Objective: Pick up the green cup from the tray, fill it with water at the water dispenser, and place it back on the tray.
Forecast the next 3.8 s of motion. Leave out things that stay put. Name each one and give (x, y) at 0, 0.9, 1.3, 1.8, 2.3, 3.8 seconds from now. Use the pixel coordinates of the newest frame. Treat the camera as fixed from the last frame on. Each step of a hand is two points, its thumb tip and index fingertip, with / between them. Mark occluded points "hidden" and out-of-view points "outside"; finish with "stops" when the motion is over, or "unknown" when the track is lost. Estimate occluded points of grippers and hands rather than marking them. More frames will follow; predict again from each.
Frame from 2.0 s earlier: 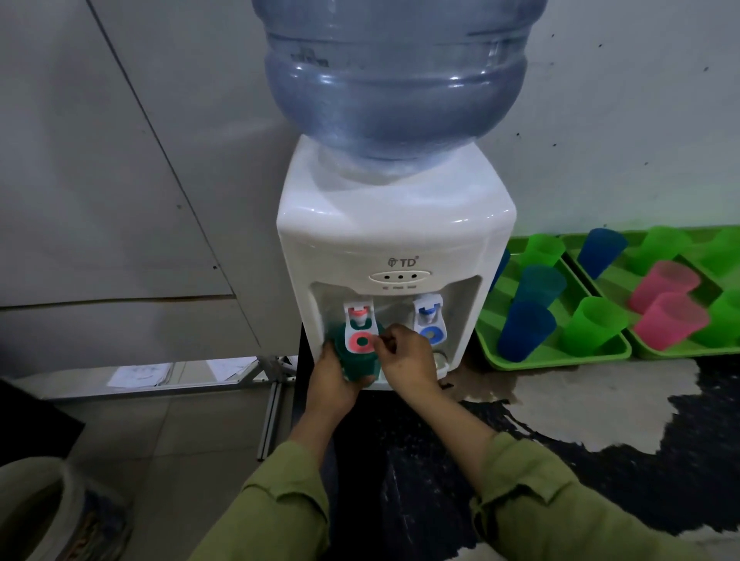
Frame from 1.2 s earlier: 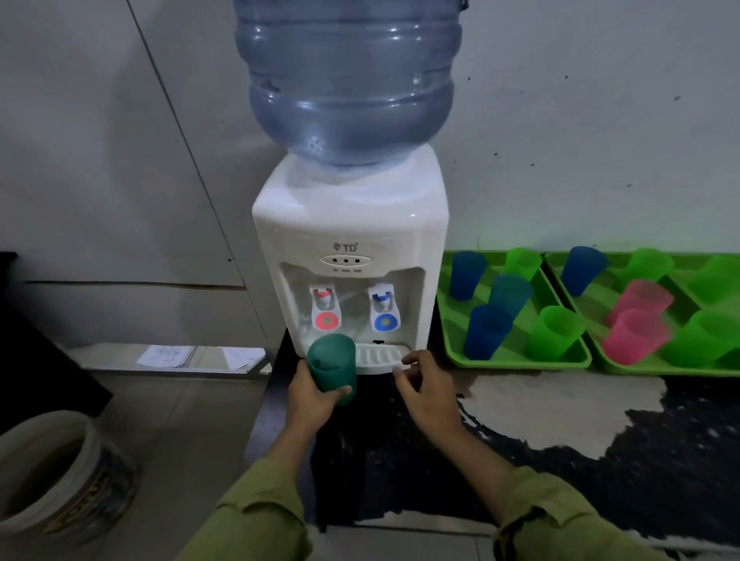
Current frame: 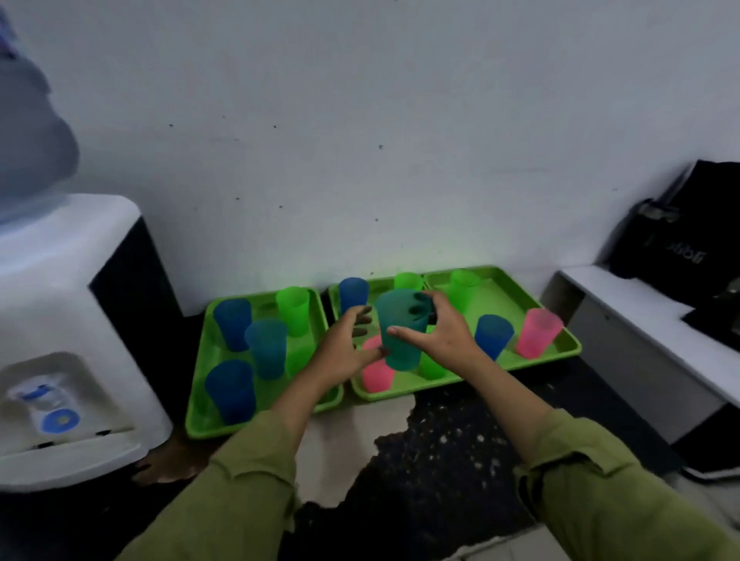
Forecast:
dark teal plastic cup: (402, 329) (513, 262) (503, 275) (500, 282) stops
bright green plastic cup: (461, 289) (461, 289) (461, 289) (461, 288) (463, 276) (258, 413)
left hand: (389, 350)/(371, 310) (478, 295)/(460, 276) (483, 294)/(457, 273) (480, 297)/(447, 273) (483, 276)/(454, 262) (274, 412)/(238, 390)
right hand: (388, 331)/(414, 295) (507, 263)/(525, 243) (502, 278)/(513, 261) (499, 284)/(511, 268) (505, 274)/(511, 250) (331, 382)/(335, 355)

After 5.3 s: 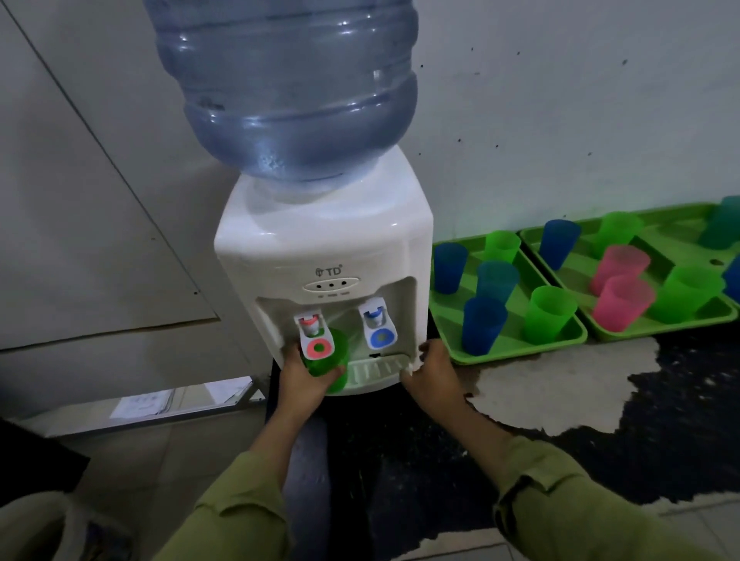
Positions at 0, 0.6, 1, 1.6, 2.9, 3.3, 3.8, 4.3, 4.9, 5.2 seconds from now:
red and white tap lever: (318, 346) (318, 346) (321, 353) (288, 336) (290, 336) (298, 336) (299, 338) (297, 336) (296, 339) (295, 343)
left hand: (343, 370)/(315, 343) (313, 350)/(305, 340) (301, 351)/(303, 358) (269, 328)/(278, 343) (275, 330)/(286, 345) (288, 322)/(295, 345) (287, 329)/(295, 349) (286, 328)/(292, 350) (282, 334)/(291, 343) (280, 336)/(288, 346)
right hand: (402, 372)/(421, 351) (308, 370)/(330, 341) (312, 370)/(331, 341) (313, 380)/(336, 339) (317, 382)/(338, 342) (308, 380)/(334, 340) stops

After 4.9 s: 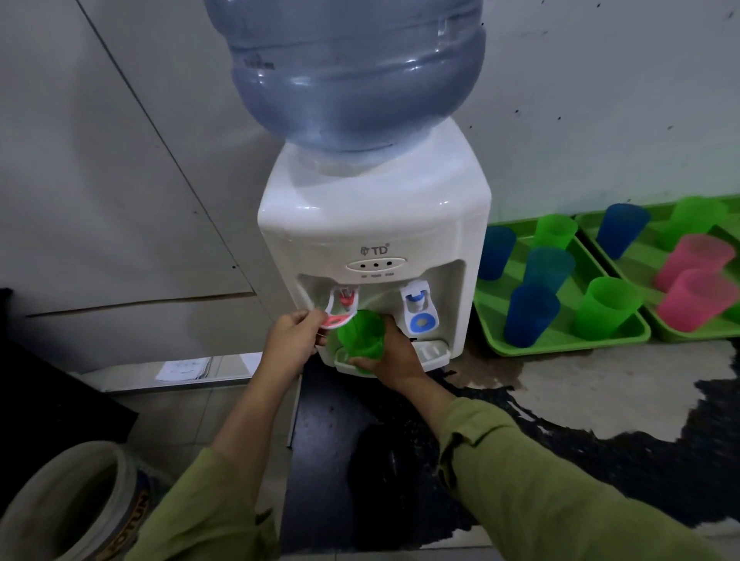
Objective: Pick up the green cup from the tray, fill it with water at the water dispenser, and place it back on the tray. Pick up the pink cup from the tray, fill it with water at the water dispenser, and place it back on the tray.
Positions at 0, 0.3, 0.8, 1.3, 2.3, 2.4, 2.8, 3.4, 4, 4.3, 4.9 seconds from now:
bright green plastic cup: (362, 337) (362, 337) (364, 340) (375, 349) (702, 369) outside outside outside outside outside outside
red and white tap lever: (335, 319) (334, 323) (355, 329) stops
left hand: (321, 314)/(331, 323) (318, 316)/(327, 326) (340, 326)/(340, 336) (340, 330)/(337, 334) (639, 364)/(623, 362) (680, 346)/(662, 344) outside/(727, 249) (728, 210)/(709, 207) (702, 213)/(684, 211) (696, 219)/(679, 218) (697, 242)/(679, 238)
right hand: (347, 361)/(372, 321) (347, 361)/(372, 321) (346, 358)/(369, 324) (356, 368)/(377, 337) (708, 403)/(721, 345) outside outside outside outside outside outside

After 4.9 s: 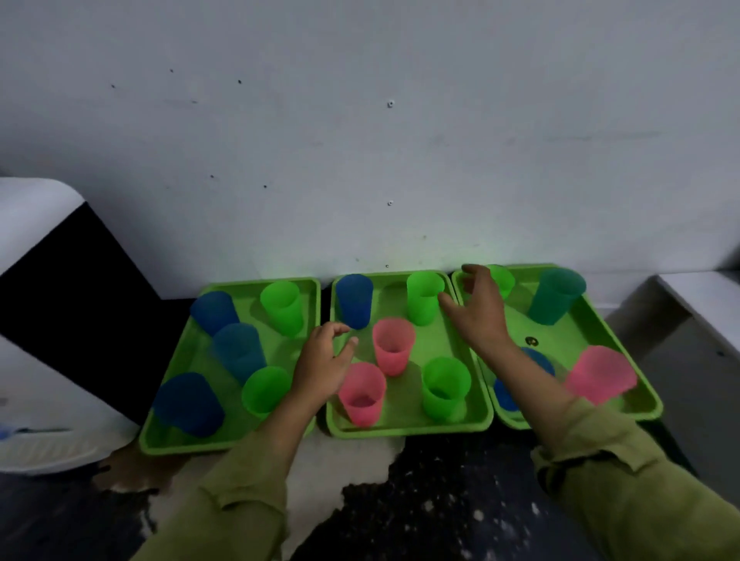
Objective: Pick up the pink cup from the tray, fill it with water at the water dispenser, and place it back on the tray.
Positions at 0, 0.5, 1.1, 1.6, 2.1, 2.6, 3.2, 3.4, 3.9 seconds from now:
pink plastic cup: (362, 393) (359, 395) (319, 380) (192, 413) (80, 474) (60, 447) (57, 436) (46, 436) (68, 429)
left hand: (354, 338)/(347, 330) (328, 403)/(327, 393) (317, 427)/(294, 381) (185, 453)/(161, 403) (50, 501)/(49, 456) (27, 470)/(16, 431) (12, 479)/(16, 422) outside outside
right hand: (439, 295)/(465, 268) (337, 413)/(373, 359) (288, 403)/(328, 337) (127, 408)/(175, 352) (10, 411)/(76, 357) (41, 438)/(69, 422) outside/(48, 429) outside/(34, 433) (3, 475)/(54, 422)

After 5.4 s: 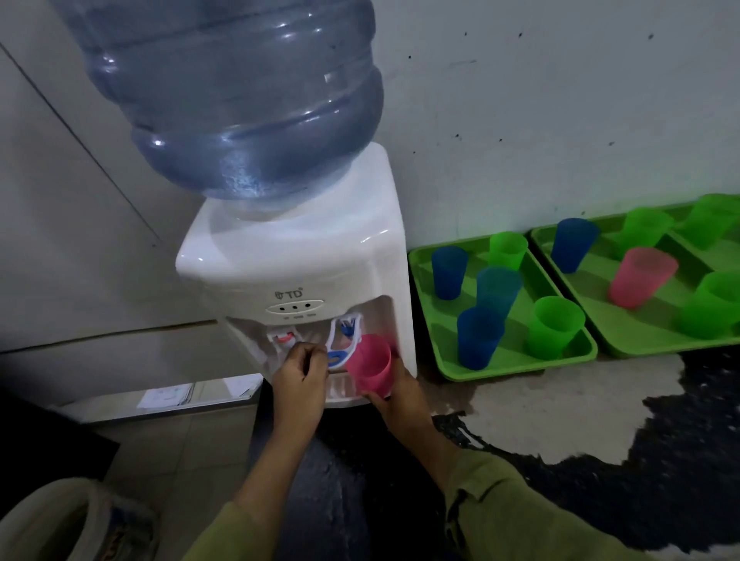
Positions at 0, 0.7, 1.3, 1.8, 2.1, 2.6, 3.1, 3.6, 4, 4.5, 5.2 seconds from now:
pink plastic cup: (371, 364) (370, 364) (370, 364) (370, 364) (370, 364) (372, 365) (373, 373) (382, 391) (474, 406) (655, 347) (643, 301)
blue and white tap lever: (335, 357) (334, 358) (334, 358) (334, 359) (334, 358) (341, 366) (364, 356) stops
left hand: (319, 351)/(331, 358) (317, 349)/(329, 363) (317, 349)/(328, 364) (317, 351)/(329, 364) (317, 350)/(330, 361) (328, 352)/(337, 367) (345, 353)/(342, 367) (343, 376)/(346, 375) (427, 407)/(429, 408) (565, 377)/(547, 350) (573, 385)/(553, 356)
right hand: (359, 393)/(385, 354) (362, 391)/(385, 350) (362, 393)/(385, 353) (362, 394)/(385, 354) (364, 394)/(385, 353) (361, 393)/(385, 353) (359, 394)/(379, 362) (377, 420)/(392, 380) (457, 433)/(483, 390) (632, 377)/(661, 341) (633, 321)/(655, 293)

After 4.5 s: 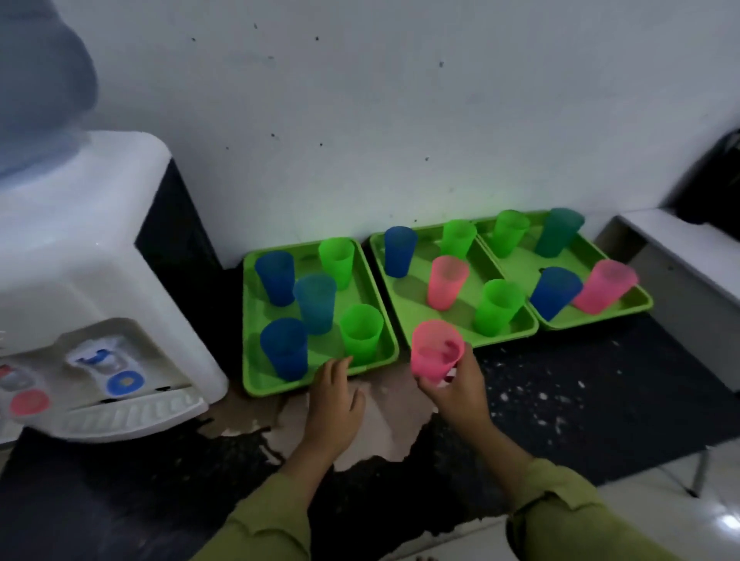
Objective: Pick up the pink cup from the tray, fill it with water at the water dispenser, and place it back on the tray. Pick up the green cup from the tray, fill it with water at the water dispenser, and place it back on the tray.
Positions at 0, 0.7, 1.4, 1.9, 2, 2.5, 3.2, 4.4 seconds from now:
pink plastic cup: (436, 352) (443, 307) (451, 314) stops
bright green plastic cup: (497, 307) (497, 307) (497, 307) (496, 301) (499, 294) (391, 294) (137, 435) (86, 407)
left hand: (360, 386)/(349, 359) (375, 391)/(363, 364) (386, 386)/(366, 358) (384, 389)/(372, 364) (383, 389)/(374, 366) (357, 365)/(338, 324) (125, 478)/(109, 428) (75, 441)/(35, 398)
right hand: (415, 381)/(443, 346) (433, 326)/(454, 299) (495, 311)/(511, 281) (494, 307)/(519, 275) (498, 300)/(522, 268) (376, 307)/(409, 258) (49, 476)/(109, 392) (91, 451)/(113, 412)

